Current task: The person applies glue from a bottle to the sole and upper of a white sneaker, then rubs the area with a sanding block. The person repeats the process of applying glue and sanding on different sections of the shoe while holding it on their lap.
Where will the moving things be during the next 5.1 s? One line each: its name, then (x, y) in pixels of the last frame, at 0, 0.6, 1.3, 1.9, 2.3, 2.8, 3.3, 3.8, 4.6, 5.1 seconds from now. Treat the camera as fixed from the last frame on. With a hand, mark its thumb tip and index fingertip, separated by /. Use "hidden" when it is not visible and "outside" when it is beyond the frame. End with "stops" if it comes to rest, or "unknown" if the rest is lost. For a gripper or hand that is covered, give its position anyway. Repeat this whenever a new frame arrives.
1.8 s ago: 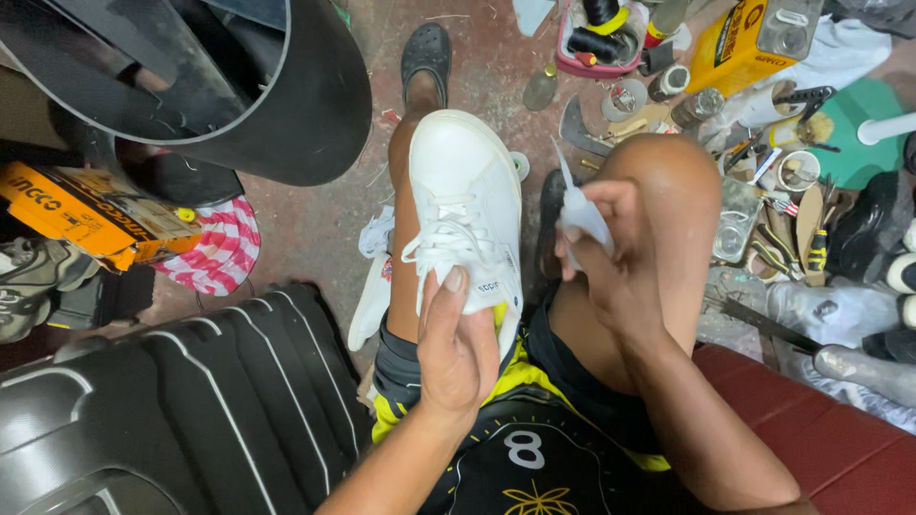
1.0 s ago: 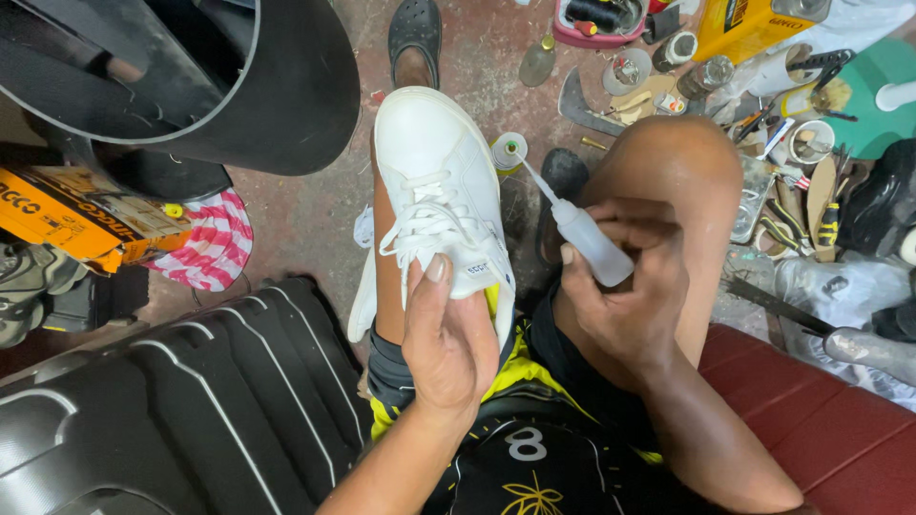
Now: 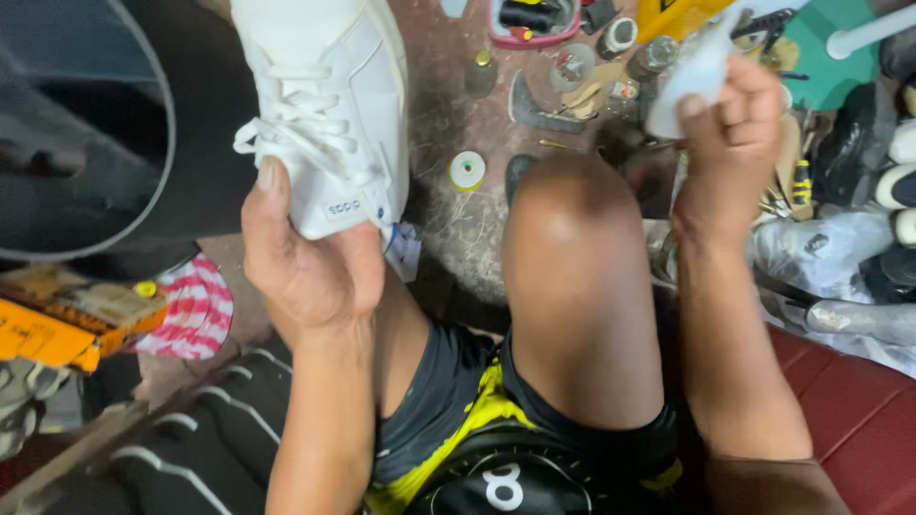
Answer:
white sneaker: (326, 93) hidden hidden hidden hidden (484, 90) (509, 209) (478, 300) (453, 288) (446, 286)
translucent glue bottle with long nozzle: (690, 83) (545, 121) (506, 120) stops
red sandpaper piece: hidden hidden hidden hidden hidden hidden (678, 218) (663, 307) (601, 263) (552, 258)
right hand: (687, 90)/(726, 55) (542, 132)/(547, 114) (532, 136)/(540, 106) (578, 268)/(586, 261) (551, 278)/(557, 281) (564, 267)/(570, 271) (681, 232)/(692, 241) (642, 313)/(640, 297) (584, 281)/(584, 246) (529, 251)/(532, 238)

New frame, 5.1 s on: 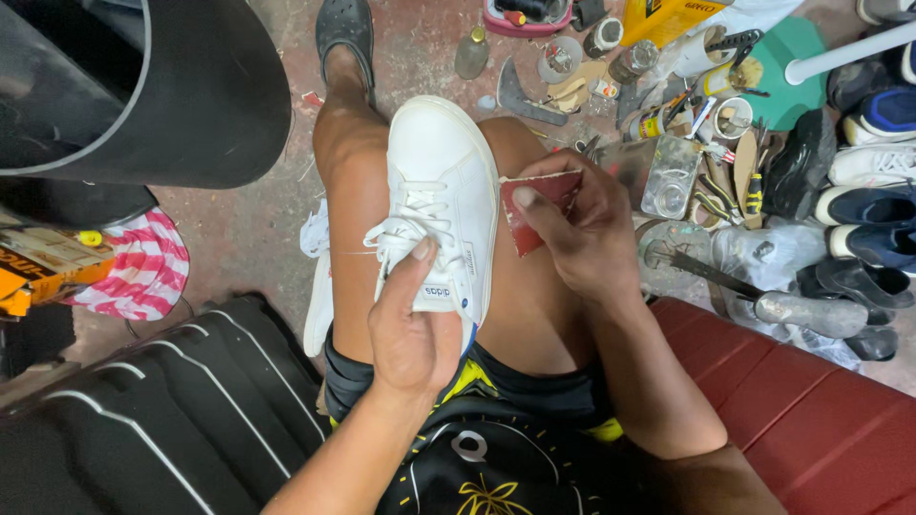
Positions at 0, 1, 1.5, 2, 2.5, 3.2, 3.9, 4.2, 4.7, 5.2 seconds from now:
red sandpaper piece: (540, 206) (540, 222) (540, 200) (535, 211) (535, 217) (532, 209) (541, 246) (565, 234) (538, 208) (549, 237)
left hand: (423, 250)/(444, 198) (415, 242)/(445, 193) (416, 245)/(441, 191) (420, 246)/(442, 192) (421, 245)/(445, 191) (422, 248)/(445, 194) (404, 241)/(444, 195) (384, 238)/(428, 195) (391, 239)/(439, 191) (392, 237)/(441, 192)
right hand: (520, 197)/(523, 186) (515, 204)/(523, 197) (521, 188)/(531, 178) (510, 198)/(521, 188) (510, 205)/(519, 198) (508, 198)/(522, 187) (520, 234)/(528, 224) (547, 223)/(556, 205) (513, 200)/(529, 189) (525, 229)/(539, 215)

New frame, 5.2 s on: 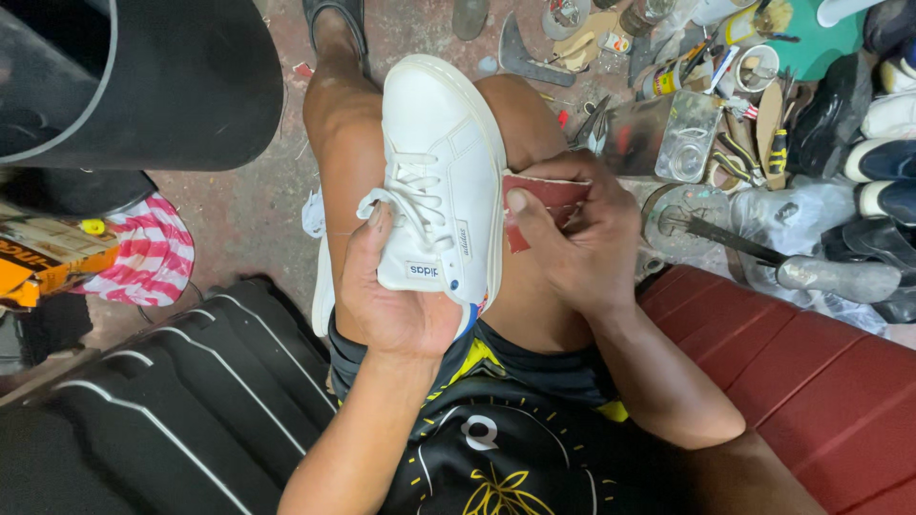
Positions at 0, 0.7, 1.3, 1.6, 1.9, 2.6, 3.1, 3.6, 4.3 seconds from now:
red sandpaper piece: (544, 205) (541, 197) (550, 181) (527, 182) (575, 179) (530, 201) (529, 190) (533, 214) (536, 195)
left hand: (374, 211)/(425, 160) (378, 215)/(424, 161) (369, 214)/(418, 161) (370, 215)/(419, 163) (374, 212)/(423, 160) (387, 216)/(428, 159) (396, 224)/(439, 164) (411, 226)/(440, 179) (421, 230)/(451, 179)
right hand: (518, 196)/(532, 181) (513, 179)/(536, 158) (568, 217)/(545, 168) (513, 242)/(522, 167) (556, 198)/(571, 160) (508, 176)/(514, 178) (513, 174)/(523, 167) (512, 186)/(523, 161) (514, 175)/(523, 156)

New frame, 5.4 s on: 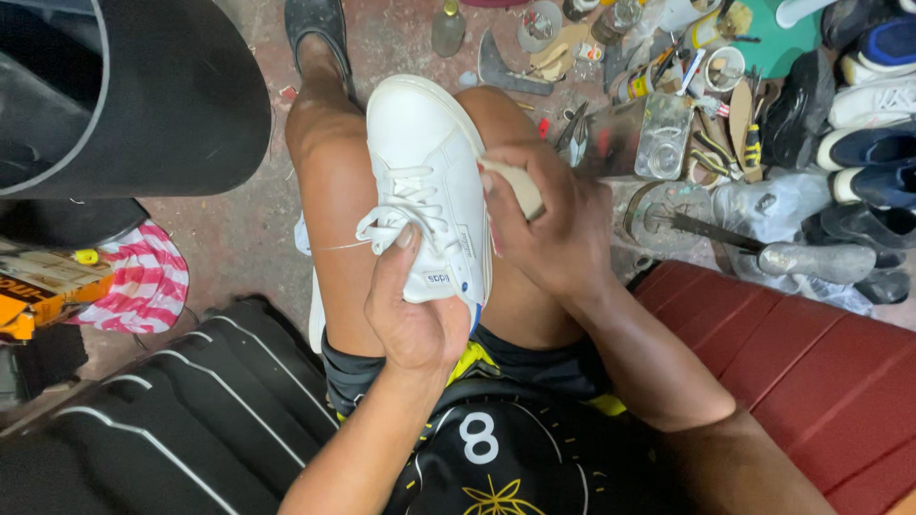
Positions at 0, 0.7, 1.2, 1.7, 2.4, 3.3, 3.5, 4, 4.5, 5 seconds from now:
white sneaker: (428, 195) (428, 196) (423, 193) (425, 192) (435, 194) (367, 168) (321, 116) (384, 59) (429, 55) (416, 72)
red sandpaper piece: (512, 190) (515, 201) (507, 184) (547, 171) (525, 165) (623, 158) (665, 153) hidden hidden hidden
left hand: (403, 238)/(429, 181) (405, 236)/(431, 180) (405, 238)/(428, 178) (369, 228)/(414, 171) (376, 229)/(421, 178) (294, 230)/(341, 145) (222, 167)/(273, 107) (312, 95)/(358, 46) (365, 74)/(398, 41) (363, 92)/(399, 75)
right hand: (484, 178)/(492, 155) (486, 184)/(498, 164) (480, 171)/(490, 147) (535, 153)/(532, 123) (487, 187)/(491, 126) (624, 127)/(621, 123) (660, 133)/(660, 143) (579, 192)/(584, 185) (525, 157)/(529, 140) (483, 132)/(484, 99)

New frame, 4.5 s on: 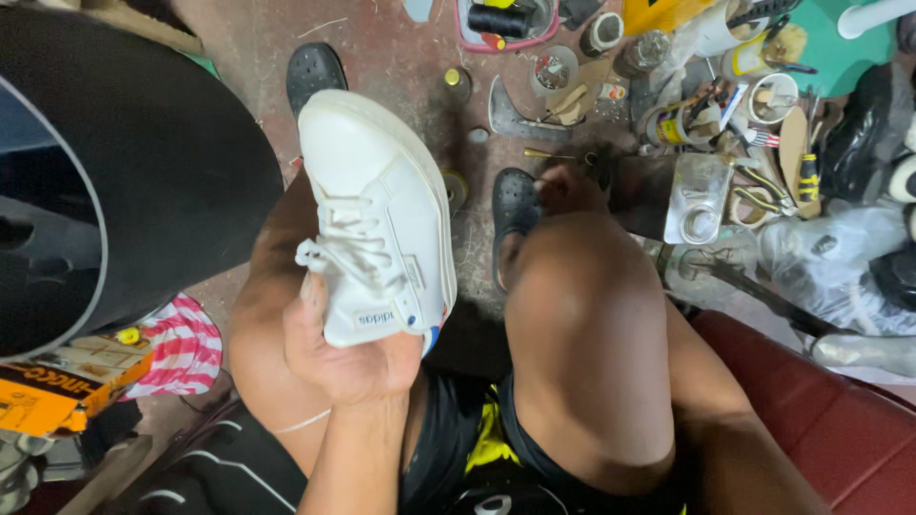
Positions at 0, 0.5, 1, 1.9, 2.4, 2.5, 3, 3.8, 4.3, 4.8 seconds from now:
white sneaker: (378, 222) (373, 218) (367, 225) (400, 399) (409, 397) (411, 395) (421, 400) stops
translucent glue bottle with long nozzle: (478, 136) (478, 136) (486, 117) (648, 447) (595, 458) (593, 461) (594, 479) (586, 481) (589, 467) (592, 469)
left hand: (300, 281)/(344, 200) (305, 285)/(356, 215) (290, 291)/(351, 220) (331, 377)/(436, 346) (362, 365)/(447, 342) (363, 363)/(444, 341) (370, 374)/(452, 345) (373, 380)/(453, 339) stops
right hand: (531, 193)/(535, 172) (485, 163)/(484, 127) (481, 125)/(492, 116) (684, 384)/(694, 327) (623, 375)/(644, 288) (615, 370)/(642, 289) (598, 366)/(637, 291) (589, 367)/(628, 288) (589, 355)/(631, 281) (591, 356)/(635, 287)

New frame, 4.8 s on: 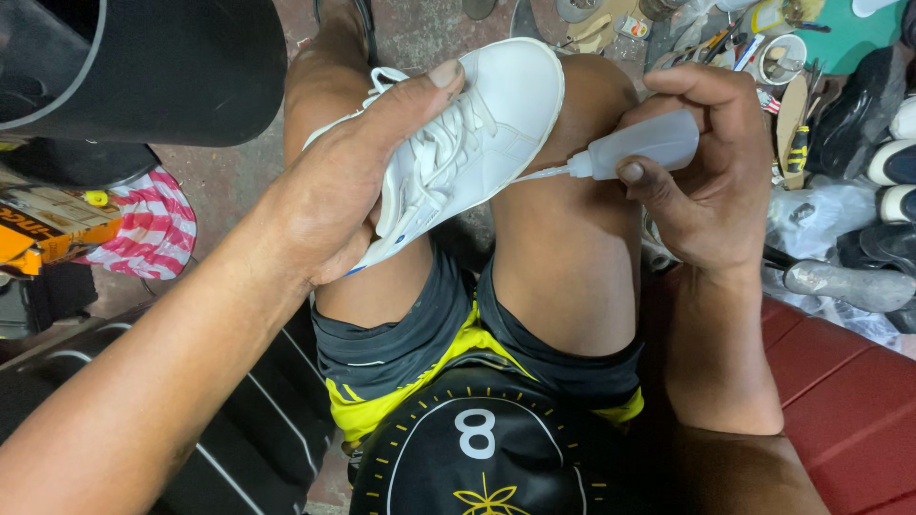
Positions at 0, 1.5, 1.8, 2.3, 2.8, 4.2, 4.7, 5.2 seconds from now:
white sneaker: (465, 140) (433, 192) (399, 208) (395, 204) (396, 204) (386, 203) (390, 206) (394, 206)
translucent glue bottle with long nozzle: (637, 147) (601, 216) (515, 213) (501, 195) stops
left hand: (432, 78)/(499, 95) (329, 149)/(437, 149) (274, 178)/(410, 172) (289, 207)/(396, 173) (274, 215)/(400, 184) (261, 212)/(378, 177) (284, 219)/(408, 187) (285, 219)/(402, 184)
right hand: (619, 161)/(671, 90) (570, 224)/(595, 182) (492, 210)/(505, 185) (474, 193)/(474, 172) (468, 201)/(476, 172) (468, 189)/(468, 170) (459, 193)/(466, 169) (468, 198)/(470, 171)

